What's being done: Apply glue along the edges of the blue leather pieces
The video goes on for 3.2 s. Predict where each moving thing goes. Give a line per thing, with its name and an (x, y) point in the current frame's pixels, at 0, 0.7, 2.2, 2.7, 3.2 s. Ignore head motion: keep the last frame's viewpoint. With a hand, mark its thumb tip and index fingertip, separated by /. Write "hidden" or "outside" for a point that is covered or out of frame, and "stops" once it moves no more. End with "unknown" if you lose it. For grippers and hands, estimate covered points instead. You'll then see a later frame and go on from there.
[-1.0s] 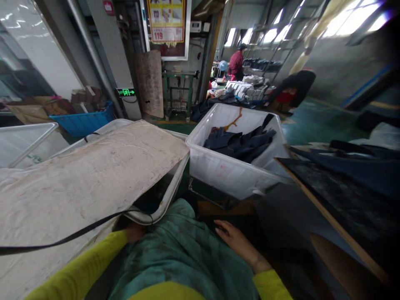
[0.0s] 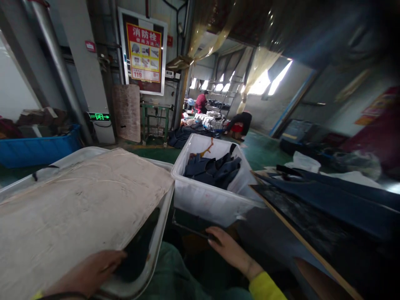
white plastic bin with orange cord: (211, 178) (211, 175) (217, 189) stops
cloth-covered board: (84, 212) (84, 212) (84, 212) (87, 205) (90, 221)
right hand: (210, 240)/(205, 231) (222, 196)/(220, 192) unknown

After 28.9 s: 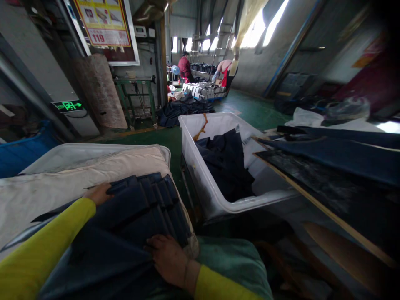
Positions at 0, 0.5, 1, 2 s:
blue leather piece: (109, 233) (111, 232) (110, 232) (132, 192)
left hand: (114, 193)/(113, 188) (117, 194)/(121, 186) (118, 197)/(125, 187) unknown
right hand: (152, 262)/(143, 251) (148, 264)/(142, 253) (146, 272)/(138, 260) (219, 156)/(220, 154)

